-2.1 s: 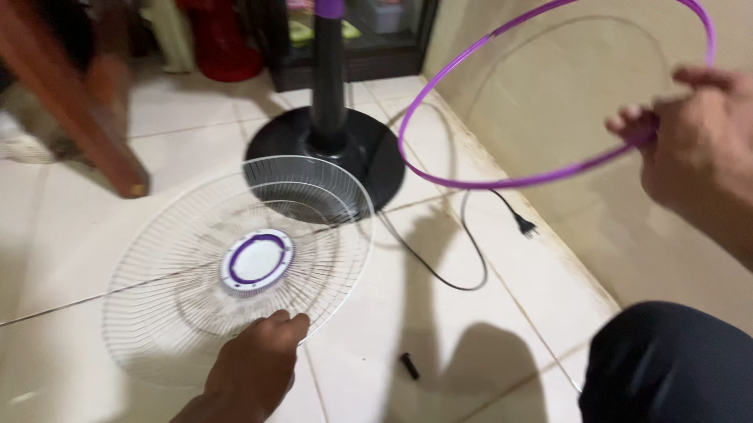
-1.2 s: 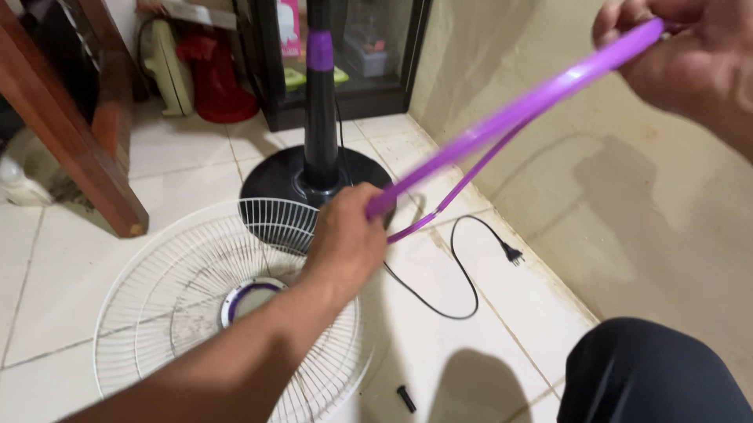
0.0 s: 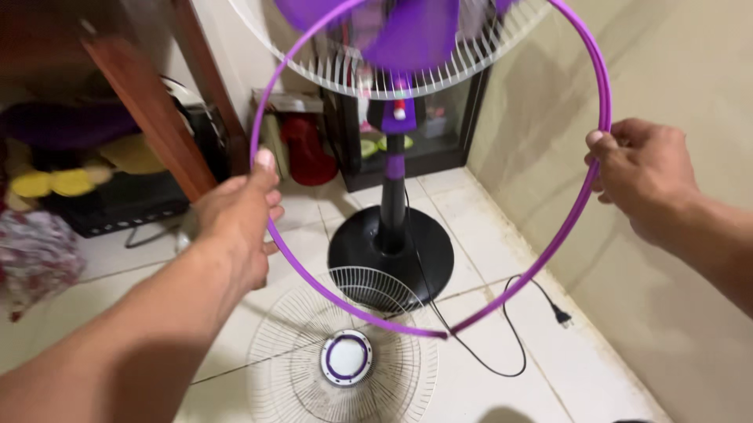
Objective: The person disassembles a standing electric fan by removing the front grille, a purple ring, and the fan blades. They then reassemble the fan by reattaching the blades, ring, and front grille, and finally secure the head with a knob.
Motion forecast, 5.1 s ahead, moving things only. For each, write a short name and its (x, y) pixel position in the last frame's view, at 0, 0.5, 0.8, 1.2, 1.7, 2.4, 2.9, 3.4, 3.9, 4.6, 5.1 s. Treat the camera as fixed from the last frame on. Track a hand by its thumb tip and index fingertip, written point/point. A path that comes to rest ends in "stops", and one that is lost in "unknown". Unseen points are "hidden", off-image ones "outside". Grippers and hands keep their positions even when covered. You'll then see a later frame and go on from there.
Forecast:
purple plastic ring: (431, 153) outside outside outside outside outside outside outside outside outside hidden
left hand: (272, 152)/(280, 181) outside outside outside outside outside outside outside outside outside unknown
right hand: (595, 133)/(594, 149) outside unknown

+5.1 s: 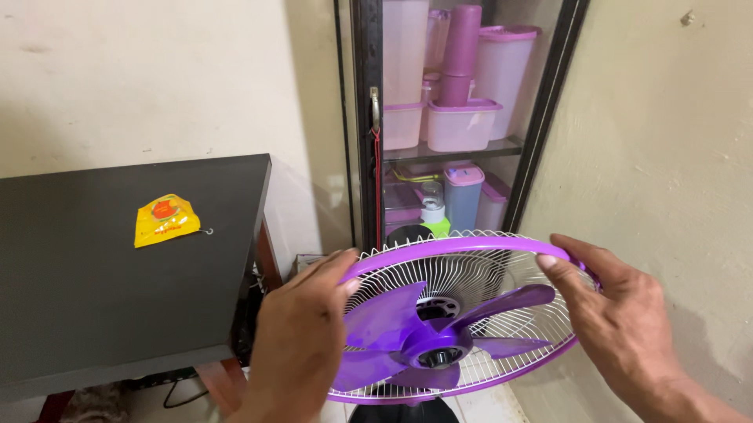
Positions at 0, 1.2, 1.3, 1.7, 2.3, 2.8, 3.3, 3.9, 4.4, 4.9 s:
purple plastic ring: (447, 317) (447, 314) (436, 311) (432, 281) stops
white wire front fan grille: outside outside outside outside outside outside outside outside (442, 331) (466, 385)
left hand: (352, 277)/(351, 253) (351, 301)/(350, 285) (340, 313)/(326, 286) outside/(239, 392) outside outside outside outside (218, 283)/(262, 267) (234, 349)/(268, 361)
right hand: (542, 257)/(556, 246) (556, 282)/(578, 273) (553, 296)/(581, 275) (579, 387)/(610, 365) outside outside outside outside outside/(611, 351) (663, 408)/(655, 337)

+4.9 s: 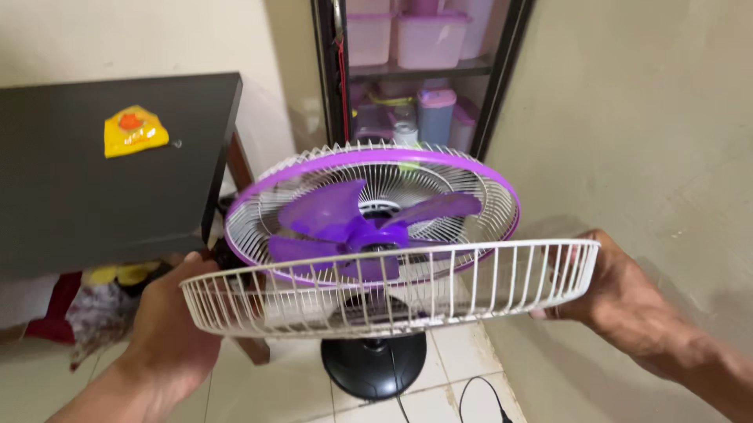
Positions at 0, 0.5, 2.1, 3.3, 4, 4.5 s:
white wire front fan grille: (391, 288) (387, 271) (398, 223) (378, 221) (375, 270) (395, 309)
left hand: (193, 253)/(224, 264) (211, 254)/(244, 250) (222, 210)/(259, 234) (212, 195)/(244, 210) (200, 249)/(232, 255) (232, 296)/(239, 289)
right hand: (537, 303)/(549, 253) (515, 279)/(510, 240) (524, 247)/(530, 212) (494, 258)/(535, 221) (535, 288)/(517, 244) (552, 248)/(528, 270)

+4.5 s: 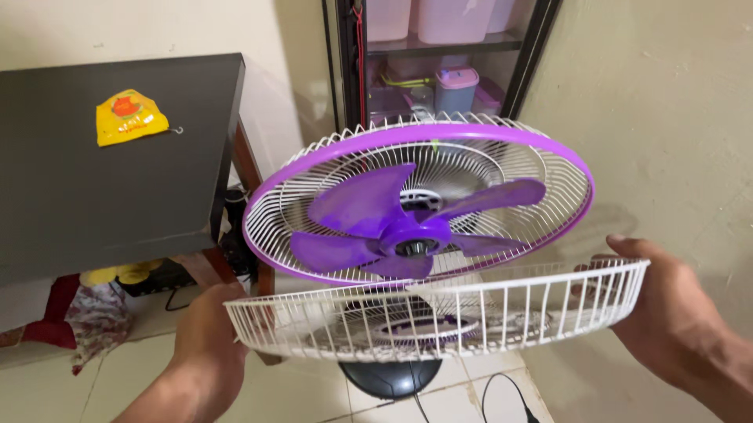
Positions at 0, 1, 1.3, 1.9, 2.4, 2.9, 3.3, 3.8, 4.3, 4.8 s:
purple plastic ring: (419, 204) (419, 204) (419, 204) (419, 204) (419, 204) (419, 204) (419, 204) (419, 204) (445, 264) (447, 276)
white wire front fan grille: (433, 313) (446, 300) (420, 328) (436, 321) (432, 282) (395, 218) (385, 196) (478, 309) (478, 321) (463, 302)
left hand: (242, 297)/(249, 289) (251, 282)/(272, 289) (272, 317)/(288, 323) (290, 292)/(312, 312) (276, 268)/(303, 272) (233, 251)/(249, 231) (232, 255)/(253, 234) (357, 266)/(358, 258) (376, 268)/(373, 257) (375, 278)/(375, 267)
right hand: (623, 241)/(586, 266) (620, 259)/(583, 265) (573, 238)/(549, 254) (553, 248)/(546, 258) (548, 255)/(541, 240) (506, 241)/(546, 186) (501, 226)/(568, 162) (558, 222)/(607, 170) (558, 223)/(600, 166) (549, 226)/(603, 166)

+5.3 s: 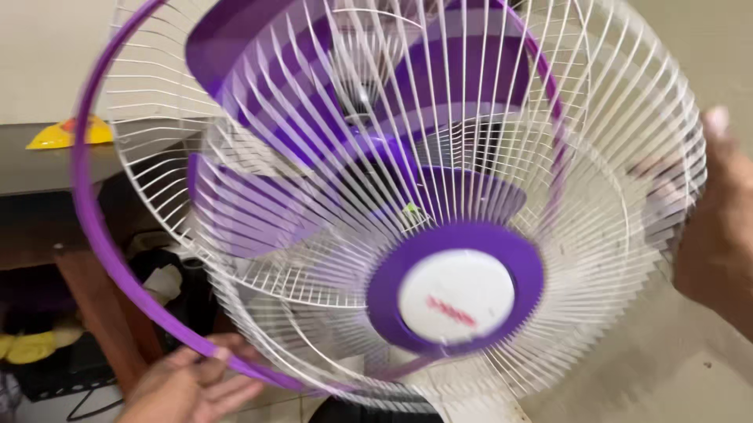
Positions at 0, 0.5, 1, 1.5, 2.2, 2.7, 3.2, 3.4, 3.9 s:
purple plastic ring: (318, 176) (392, 267) outside outside outside outside outside outside outside
white wire front fan grille: (453, 229) outside outside outside outside stops
left hand: (225, 355)/(239, 345) (200, 359)/(208, 367) outside outside outside outside outside outside outside
right hand: (704, 129)/(636, 175) (530, 420)/outside outside outside outside outside outside outside outside

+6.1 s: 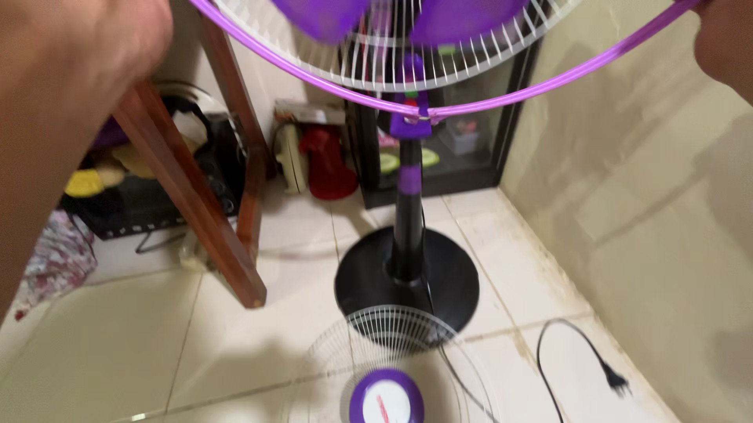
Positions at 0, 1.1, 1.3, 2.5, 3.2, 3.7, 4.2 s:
purple plastic ring: (435, 41) outside outside outside (399, 43) hidden hidden
left hand: outside outside outside outside (263, 182)/(222, 155) (345, 365)/(305, 354) (331, 407)/outside
right hand: outside outside outside outside (570, 153)/(597, 119) (496, 375)/(505, 360) (502, 387)/(512, 422)

